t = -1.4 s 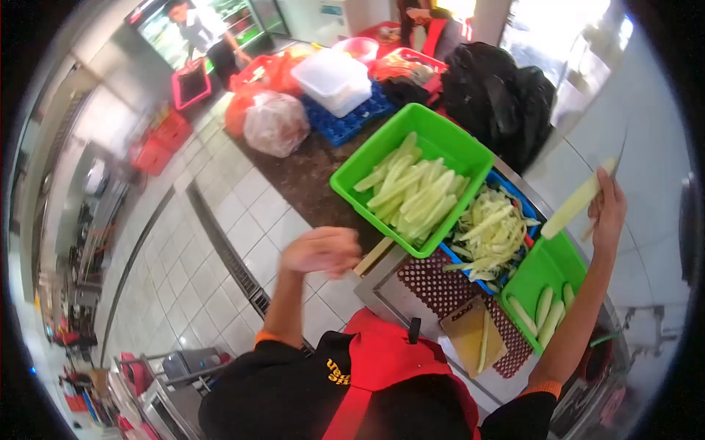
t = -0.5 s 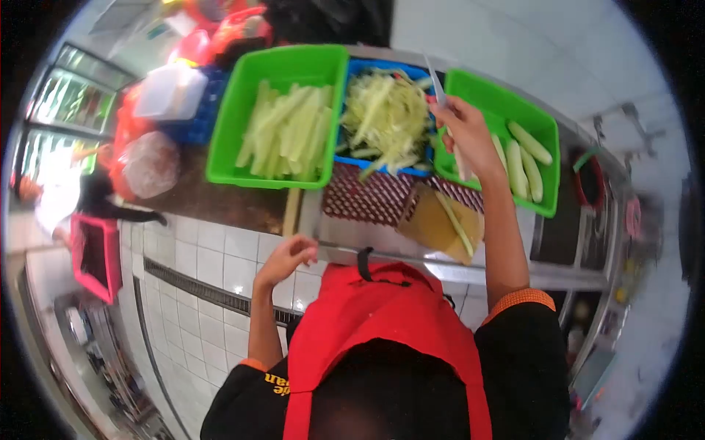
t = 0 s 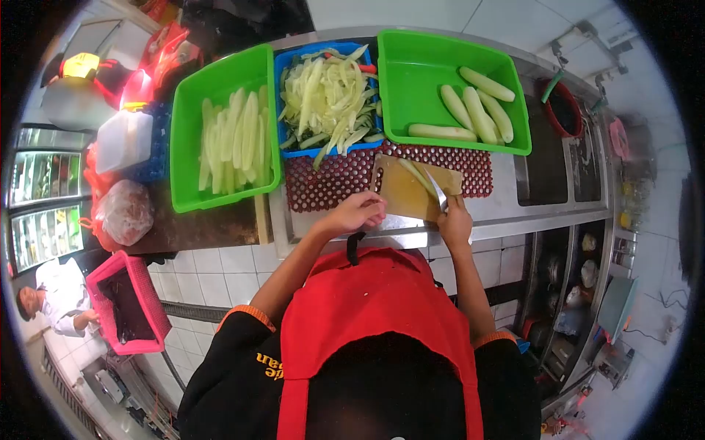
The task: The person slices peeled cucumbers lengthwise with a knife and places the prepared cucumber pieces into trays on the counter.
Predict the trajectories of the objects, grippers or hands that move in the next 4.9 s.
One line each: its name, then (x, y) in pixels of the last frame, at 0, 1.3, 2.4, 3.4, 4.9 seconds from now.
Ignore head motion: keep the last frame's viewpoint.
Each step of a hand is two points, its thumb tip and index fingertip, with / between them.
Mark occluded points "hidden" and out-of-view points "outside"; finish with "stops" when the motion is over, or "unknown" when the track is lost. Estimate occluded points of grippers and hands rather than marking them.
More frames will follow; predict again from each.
white-handled kitchen knife: (441, 198) (379, 108) (305, 182) (291, 250) (334, 75)
long cucumber wedge: (419, 177) (309, 129) (301, 229) (299, 229) (301, 65)
left hand: (382, 206)/(384, 206) (268, 100)/(301, 73) (256, 199)/(295, 183) (249, 199)/(298, 187) (297, 50)/(309, 47)
right hand: (441, 209)/(447, 199) (389, 117)/(379, 113) (311, 187)/(320, 180) (292, 257)/(295, 247) (338, 78)/(343, 93)

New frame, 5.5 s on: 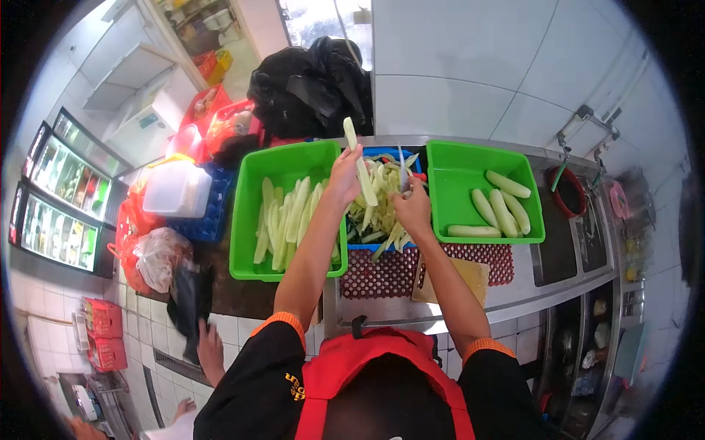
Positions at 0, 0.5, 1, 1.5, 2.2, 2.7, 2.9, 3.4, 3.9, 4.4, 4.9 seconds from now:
white-handled kitchen knife: (404, 183) (439, 218) (502, 274) (525, 317) (530, 283) (533, 300) (536, 300) (538, 305) (539, 295) (532, 263) (485, 251)
long cucumber wedge: (359, 163) (299, 182) hidden hidden hidden hidden hidden hidden hidden hidden hidden
small curved peeled cucumber: (484, 208) (484, 208) (484, 208) (478, 205) (447, 199) (440, 197) stops
thick peeled cucumber: hidden hidden (512, 218) (512, 218) (512, 218) (512, 218) (511, 219) (496, 204) (511, 198) (513, 235) (482, 260)
left hand: (358, 145)/(363, 143) (301, 163)/(303, 158) (395, 183)/(393, 174) (504, 208)/(470, 192) (457, 187)/(447, 171) (490, 207)/(501, 189) (497, 226)/(509, 213) (479, 208)/(486, 197) (504, 207)/(496, 193) (493, 231)/(492, 221) (453, 283)/(455, 291)
right hand: (391, 195)/(407, 181) (432, 214)/(433, 208) (501, 270)/(498, 265) (525, 315)/(522, 311) (530, 276)/(524, 272) (533, 294)/(528, 291) (537, 293)/(533, 290) (538, 300)/(534, 296) (538, 294)/(535, 287) (520, 269)/(527, 249) (473, 270)/(487, 239)

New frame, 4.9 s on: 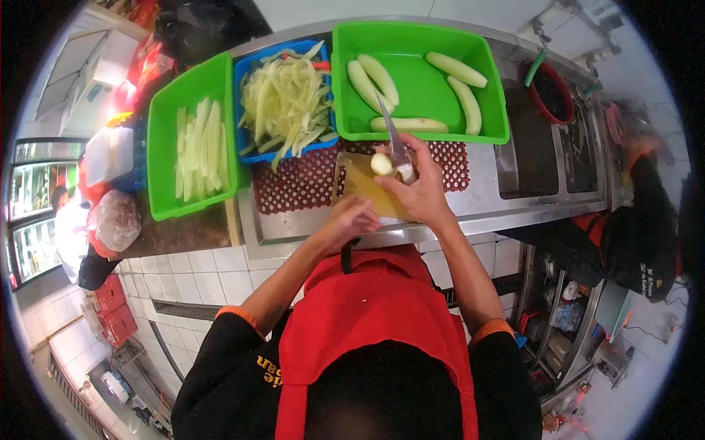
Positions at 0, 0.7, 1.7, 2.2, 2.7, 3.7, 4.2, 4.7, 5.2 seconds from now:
white-handled kitchen knife: (399, 152) (399, 186) (377, 213) (373, 209) (377, 210) (379, 205) (380, 232) (380, 256) (439, 280)
thick peeled cucumber: (382, 166) (376, 182) (378, 189) (380, 192) (384, 197) (397, 202) (383, 197) (409, 197) (415, 183)
left hand: (364, 192)/(374, 201) (372, 207)/(374, 194) (368, 195)/(371, 187) (364, 191)/(368, 185) (366, 195)/(371, 190) (382, 197)/(388, 180) (383, 196)/(382, 171) (395, 194)/(404, 174) (418, 179)/(414, 151)
right hand: (383, 178)/(401, 135) (379, 209)/(408, 169) (377, 239)/(384, 237) (376, 238)/(379, 238) (375, 234)/(379, 231) (376, 219)/(380, 216) (356, 198)/(359, 198) (380, 267)/(386, 261) (429, 286)/(430, 285)

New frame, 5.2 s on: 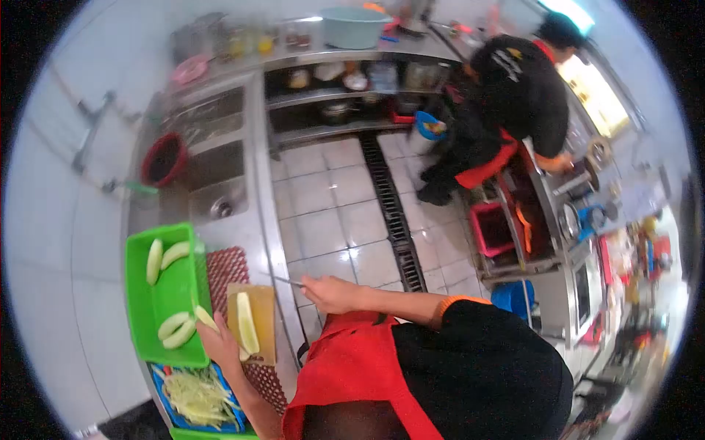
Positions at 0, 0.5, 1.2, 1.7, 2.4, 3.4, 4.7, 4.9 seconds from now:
white-handled kitchen knife: (297, 284) (218, 330) (192, 351) (164, 348) (136, 343) (176, 343) (152, 418) (163, 427)
thick peeled cucumber: (211, 326) (143, 356) (135, 375) (155, 371) (145, 345) (199, 360) (183, 434) outside
left hand: (216, 315)/(201, 316) (105, 380)/(92, 348) (103, 399)/(89, 370) (120, 394)/(107, 367) (138, 340)/(138, 356) (213, 356)/(191, 364) outside/(167, 428) outside/(171, 439)
right hand: (302, 295)/(307, 289) (227, 344)/(233, 334) (212, 364)/(211, 356) (187, 368)/(171, 358) (159, 338)/(145, 330) (177, 352)/(185, 346) (157, 408)/(143, 412) (169, 414)/(157, 422)

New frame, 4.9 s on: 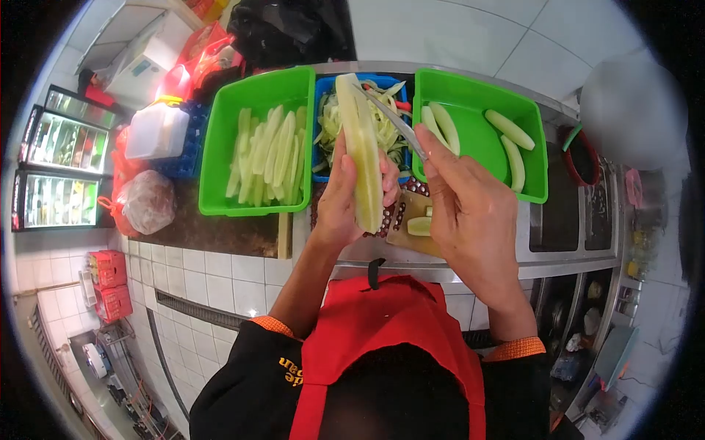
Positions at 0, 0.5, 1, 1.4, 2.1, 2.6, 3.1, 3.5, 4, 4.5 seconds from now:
white-handled kitchen knife: (411, 140) (385, 160) (364, 190) (369, 193) (335, 176) (334, 179) (340, 194) (348, 190) (363, 176) (399, 143)
thick peeled cucumber: (360, 154) (340, 143) (307, 132) (307, 132) (295, 120) (298, 126) (286, 123) (282, 108) (315, 104) (338, 117)
left hand: (340, 153)/(363, 121) (321, 143)/(343, 116) (278, 123)/(324, 115) (274, 130)/(306, 110) (295, 154)/(286, 109) (257, 140)/(295, 109) (273, 145)/(243, 86) (255, 118)/(250, 73) (288, 93)/(323, 90) (320, 105)/(341, 103)
right hand: (439, 173)/(426, 136) (421, 206)/(403, 160) (400, 239)/(382, 192) (389, 229)/(382, 190) (352, 210)/(344, 164) (362, 228)/(351, 184) (370, 248)/(358, 195) (371, 237)/(369, 200) (381, 211)/(375, 173) (397, 147)/(397, 138)

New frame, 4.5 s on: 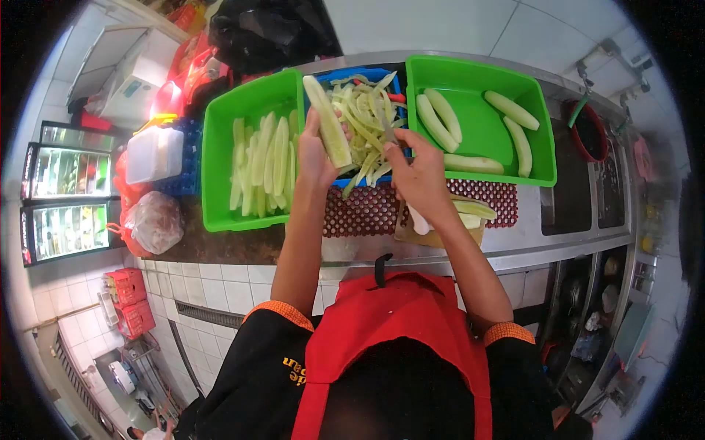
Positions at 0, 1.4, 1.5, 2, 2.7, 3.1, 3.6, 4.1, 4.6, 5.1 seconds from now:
white-handled kitchen knife: (392, 143) (523, 276) (523, 270) (496, 207) (459, 207) (442, 206) (428, 214) (429, 210) (433, 215) (458, 154)
cucumber quarter wedge: (467, 208) (487, 206) (489, 205) (478, 170) (450, 152) (436, 145) (398, 136) (383, 141) (377, 135) (403, 157)
left hand: (307, 111)/(329, 106) (498, 175)/(512, 191) (494, 166)/(518, 180) (469, 171)/(461, 124) (441, 156)/(433, 103) (418, 129)/(423, 82) (364, 95)/(383, 62) (339, 97)/(379, 80) (335, 98)/(371, 79) (352, 120)/(387, 75)
right hand: (390, 148)/(390, 138) (528, 269)/(526, 260) (527, 264)/(525, 254) (487, 251)/(511, 205) (453, 268)/(475, 208) (444, 271)/(456, 214) (435, 273)/(449, 221) (444, 264)/(450, 219) (447, 257)/(451, 222) (465, 212)/(473, 162)

